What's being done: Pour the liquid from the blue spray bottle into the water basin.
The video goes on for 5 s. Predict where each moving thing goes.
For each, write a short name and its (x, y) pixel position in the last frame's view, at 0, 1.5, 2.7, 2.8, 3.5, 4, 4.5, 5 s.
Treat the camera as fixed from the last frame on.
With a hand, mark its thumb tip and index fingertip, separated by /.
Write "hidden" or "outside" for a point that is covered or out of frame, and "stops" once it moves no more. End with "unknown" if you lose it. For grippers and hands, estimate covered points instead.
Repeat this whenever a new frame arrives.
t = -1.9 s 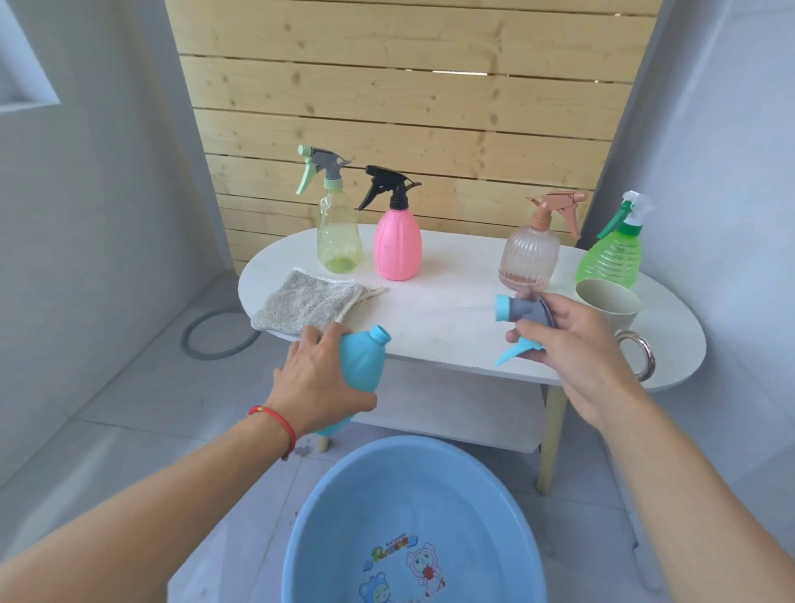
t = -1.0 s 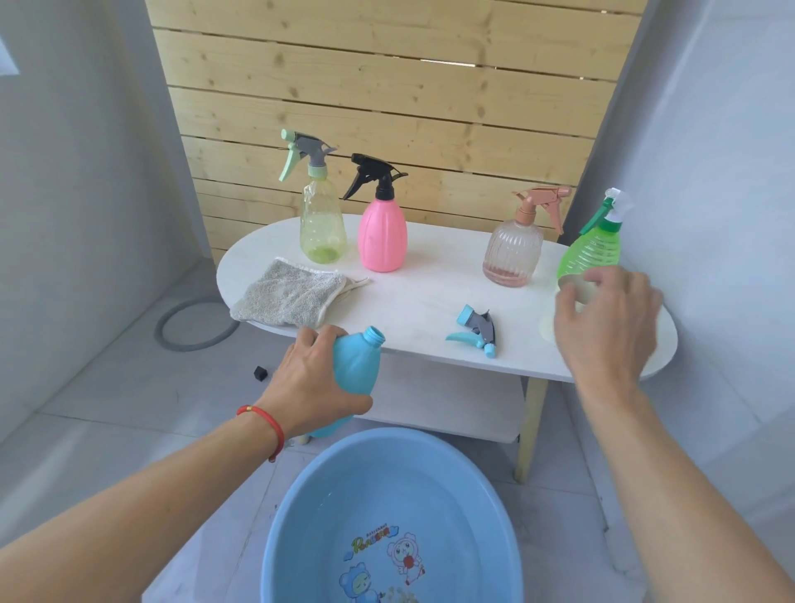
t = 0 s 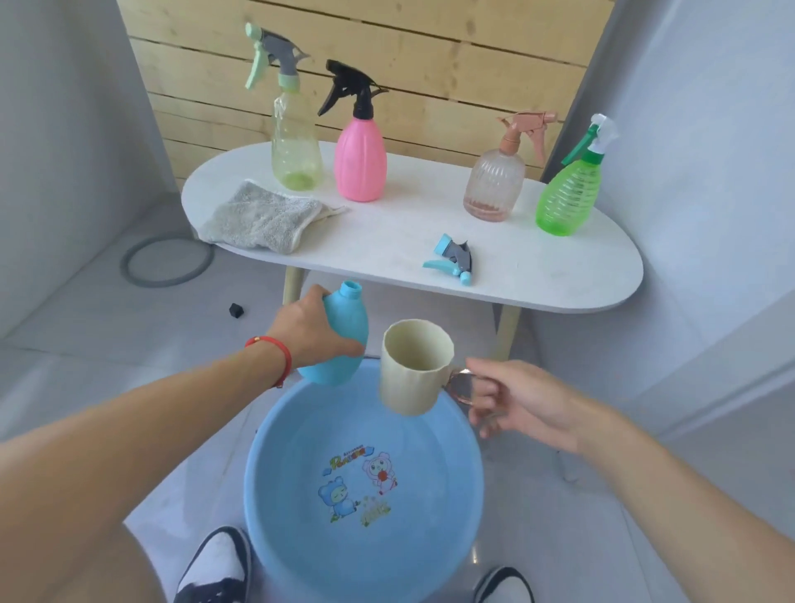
blue spray bottle body: (338, 333) (328, 379) (354, 395) (354, 395) (357, 398) (360, 398) (351, 398) (312, 397)
cream mug with metal ring handle: (415, 366) (395, 356) (394, 322) (394, 321) (398, 318) (395, 310) (394, 331) (402, 441)
left hand: (361, 346)/(331, 300) (335, 402)/(338, 342) (362, 416)/(371, 356) (364, 415)/(371, 356) (370, 415)/(375, 358) (376, 412)/(378, 359) (367, 413)/(368, 360) (328, 410)/(328, 358)
right hand: (463, 363)/(498, 389) (441, 347)/(469, 384) (450, 325)/(481, 348) (450, 325)/(480, 349) (445, 315)/(471, 351) (443, 315)/(464, 344) (444, 330)/(468, 369) (433, 504)/(431, 498)

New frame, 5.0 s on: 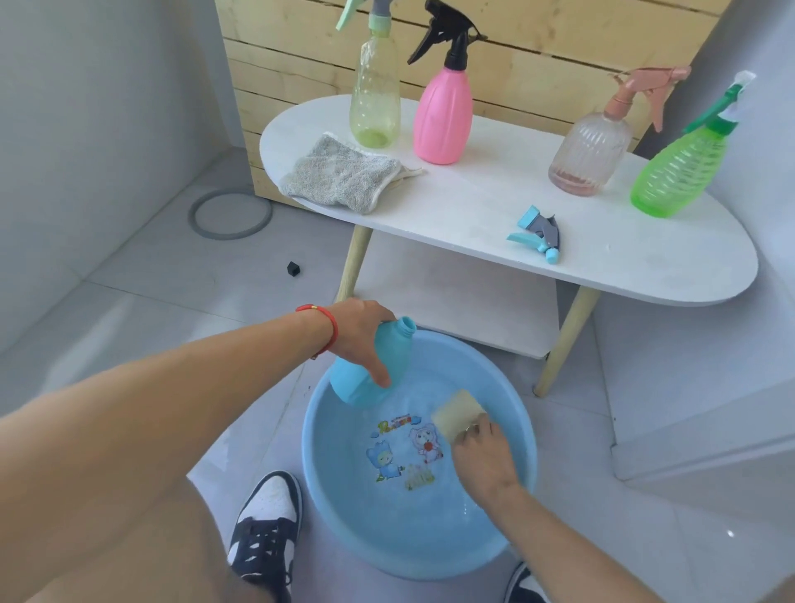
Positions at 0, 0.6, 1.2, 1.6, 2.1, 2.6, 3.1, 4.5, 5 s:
blue spray bottle body: (376, 363) (382, 369) (402, 367) (412, 367) (412, 372) (407, 374) (406, 375) (409, 376) (397, 361)
cream mug with metal ring handle: (458, 416) (433, 436) (498, 322) (497, 306) (497, 309) (505, 301) (508, 299) (489, 293) (479, 357)
left hand: (393, 378)/(392, 326) (400, 387)/(402, 337) (413, 388)/(420, 337) (424, 384)/(433, 334) (424, 389)/(430, 344) (419, 392)/(429, 344) (415, 393)/(425, 348) (426, 395)/(429, 352) (415, 379)/(427, 337)
right hand: (482, 481)/(479, 476) (465, 432)/(478, 458) (543, 324)/(577, 355) (538, 309)/(583, 334) (527, 315)/(572, 338) (538, 307)/(581, 336) (544, 302)/(570, 338) (515, 305)/(529, 343) (510, 354)/(535, 387)

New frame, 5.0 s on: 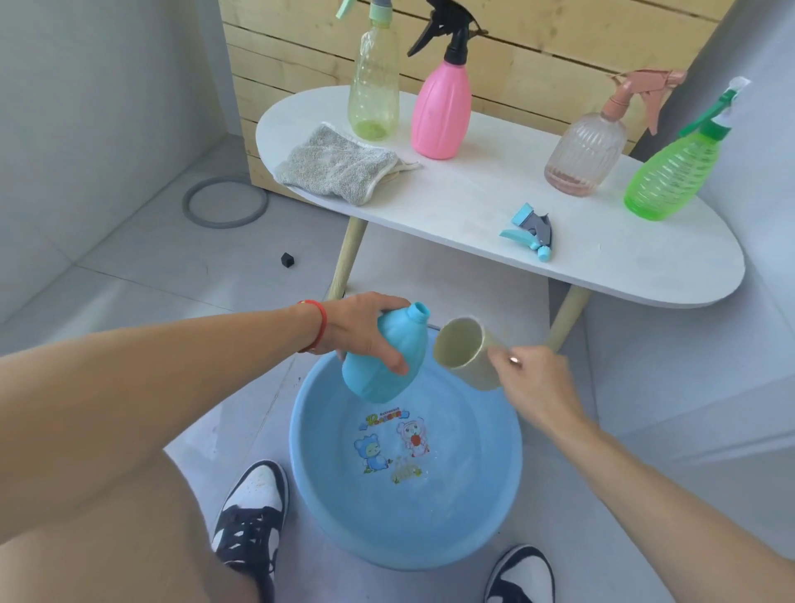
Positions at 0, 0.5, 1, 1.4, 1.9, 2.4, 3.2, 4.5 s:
blue spray bottle body: (388, 353) (397, 354) (378, 356) (379, 355) (415, 350) (411, 349) (409, 354) (409, 358)
cream mug with metal ring handle: (470, 352) (451, 417) (420, 421) (474, 343) (490, 288) (487, 294) (492, 291) (494, 286)
left hand: (405, 371)/(418, 330) (418, 371)/(425, 332) (401, 380)/(409, 337) (397, 378)/(408, 335) (434, 372)/(442, 317) (429, 370)/(438, 318) (426, 375)/(435, 324) (430, 378)/(436, 332)
right hand: (500, 349)/(523, 382) (459, 451)/(444, 443) (450, 421)/(453, 440) (519, 341)/(542, 365) (539, 293)/(548, 323) (526, 298)/(569, 318) (530, 294)/(569, 323) (528, 288)/(541, 321)

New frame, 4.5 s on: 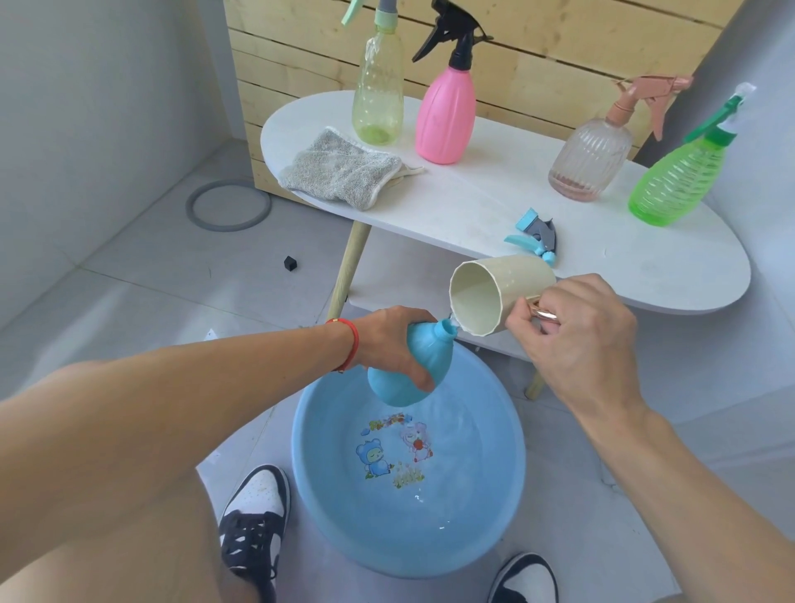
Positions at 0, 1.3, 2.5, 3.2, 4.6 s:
blue spray bottle body: (412, 363) (382, 354) (367, 357) (391, 365) (388, 375)
cream mug with metal ring handle: (499, 292) (467, 381) (456, 382) (468, 316) (484, 312)
left hand: (434, 384)/(440, 337) (402, 376)/(406, 332) (387, 380)/(394, 335) (407, 387)/(417, 345) (403, 399)/(416, 349)
right hand: (534, 294)/(546, 328) (500, 370)/(509, 406) (500, 381)/(515, 410) (511, 325)/(557, 353) (522, 321)/(554, 354)

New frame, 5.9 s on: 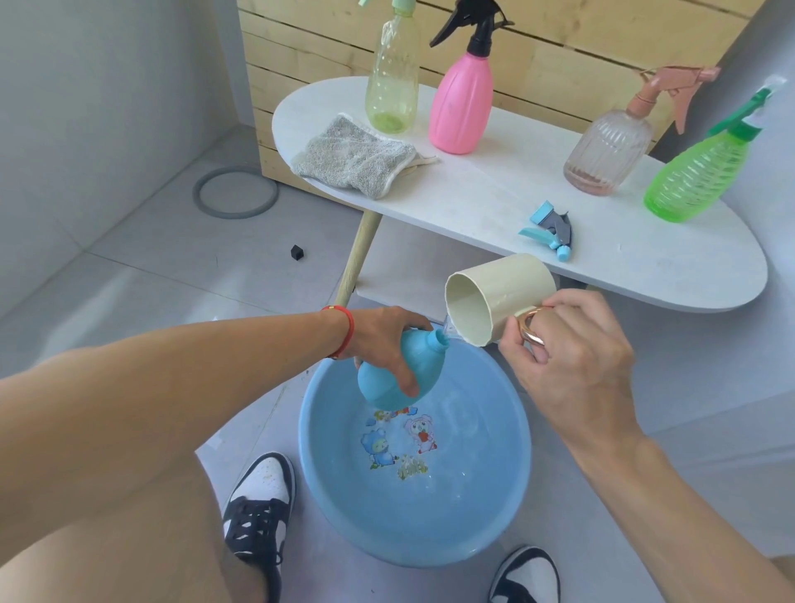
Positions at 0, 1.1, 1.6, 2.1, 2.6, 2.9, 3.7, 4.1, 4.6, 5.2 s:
blue spray bottle body: (404, 369) (408, 352) (396, 350) (408, 335) (440, 329) (442, 318) (435, 278) (430, 283) (429, 291) (435, 294)
grey and blue spray head: (551, 229) (551, 229) (551, 229) (551, 229) (551, 229) (551, 229) (613, 188) (633, 211) (620, 219) (602, 227)
cream mug with metal ring handle: (498, 297) (492, 346) (441, 416) (526, 354) (674, 229) (682, 226) stops
left hand: (417, 394)/(432, 349) (416, 377)/(435, 328) (410, 376)/(424, 325) (429, 358)/(436, 310) (461, 351)/(466, 304) (466, 338)/(467, 291) (466, 289)/(452, 240) (459, 296)/(446, 247) (458, 307)/(446, 254) (467, 313)/(456, 257)
right hand: (532, 307)/(541, 346) (523, 343)/(520, 379) (463, 427)/(459, 446) (586, 366)/(572, 397) (720, 255)/(687, 271) (725, 246)/(741, 253) (577, 193)/(602, 168) (593, 230)/(620, 171) (581, 238)/(597, 181) (567, 246)/(576, 187)

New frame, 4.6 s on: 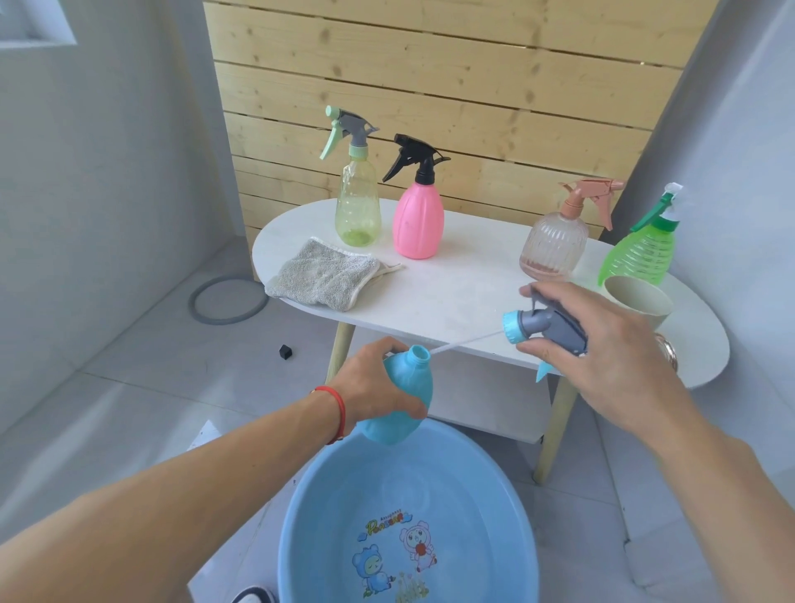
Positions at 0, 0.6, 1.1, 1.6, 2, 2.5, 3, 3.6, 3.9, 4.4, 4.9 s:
blue spray bottle body: (397, 397) (403, 400) (416, 414) (418, 421) (420, 419) (429, 436) (433, 416) (501, 339) (525, 234) (519, 227) (525, 222)
grey and blue spray head: (549, 328) (535, 336) (470, 372) (463, 379) (476, 367) (455, 379) (453, 341) (462, 248) (495, 165) (493, 174) (493, 175)
left hand: (427, 411)/(412, 357) (435, 418)/(421, 360) (444, 435)/(439, 374) (442, 448)/(442, 389) (444, 438)/(445, 377) (448, 454)/(459, 400) (455, 427)/(454, 376) (492, 350)/(481, 306) (526, 238)/(491, 207) (522, 223)/(479, 199) (436, 214)/(391, 205)
right hand: (523, 343)/(527, 293) (512, 352)/(509, 299) (457, 375)/(440, 322) (467, 343)/(501, 406) (504, 368)/(475, 352) (458, 389)/(455, 370) (454, 346)/(469, 359) (555, 290)/(544, 298) (563, 306)/(556, 297) (566, 300)/(560, 292) (545, 300)/(538, 290)

